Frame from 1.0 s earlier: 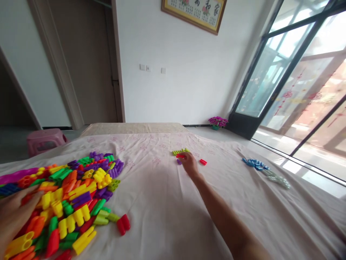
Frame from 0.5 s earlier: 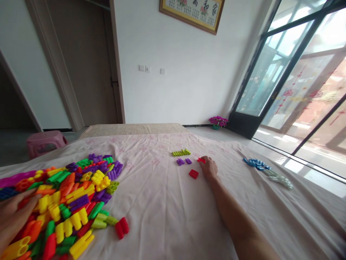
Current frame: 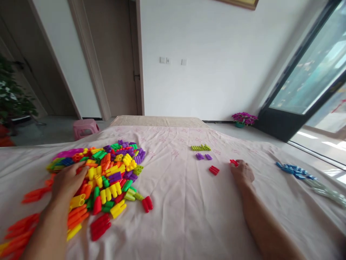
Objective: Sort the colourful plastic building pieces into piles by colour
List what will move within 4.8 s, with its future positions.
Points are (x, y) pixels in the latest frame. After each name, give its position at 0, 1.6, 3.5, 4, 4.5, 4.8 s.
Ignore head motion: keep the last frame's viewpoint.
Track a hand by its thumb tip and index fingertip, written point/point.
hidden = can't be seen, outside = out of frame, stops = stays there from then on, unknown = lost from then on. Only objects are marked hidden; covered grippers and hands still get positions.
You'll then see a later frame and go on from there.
red double-tube building piece: (147, 204) (211, 172) stops
small lime green building piece: (139, 196) (139, 196) (198, 146) hidden hidden hidden
lime green studded building piece: (138, 170) (138, 170) (138, 170) (138, 170) (138, 167) (145, 163)
right hand: (233, 163)/(238, 161) (211, 173)/(212, 170) (200, 144)/(200, 146) (149, 181)/(148, 175) (135, 172)/(139, 164) (146, 163)/(146, 164)

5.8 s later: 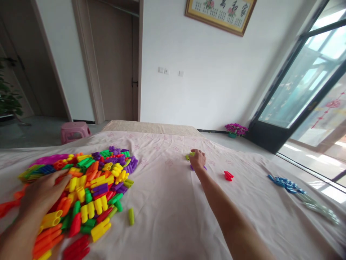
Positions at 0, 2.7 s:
right hand: (191, 156)/(191, 152) (140, 186)/(138, 176)

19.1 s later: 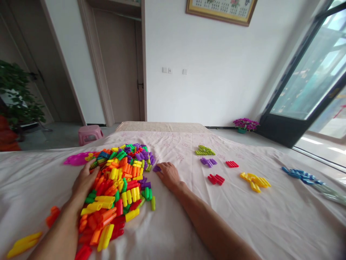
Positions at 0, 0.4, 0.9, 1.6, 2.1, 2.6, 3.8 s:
purple ribbed building piece: (157, 169) (188, 154) (212, 159) hidden hidden hidden hidden
dark purple tube building piece: (145, 185) (145, 185) (145, 185) (145, 185) (157, 174) (201, 158) hidden
left hand: (99, 165)/(94, 160) (113, 163)/(110, 154) (112, 165)/(114, 159) (118, 164)/(120, 157) unknown
right hand: (157, 172)/(156, 167) (188, 157)/(189, 151) (214, 162)/(216, 156) (154, 180)/(151, 175) (160, 176)/(157, 173) (204, 160)/(204, 157) (161, 175)/(157, 170)

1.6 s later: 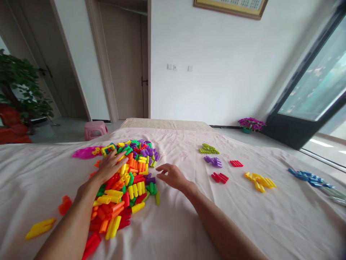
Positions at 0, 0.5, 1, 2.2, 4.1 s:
dark purple tube building piece: (150, 180) (161, 170) (205, 156) hidden hidden
yellow tube building piece: (144, 173) (144, 173) (144, 173) (144, 173) (163, 171)
right hand: (159, 176)/(156, 171) (165, 172)/(161, 169) (208, 158)/(208, 156) (165, 171)/(161, 166) (164, 173)/(161, 170)

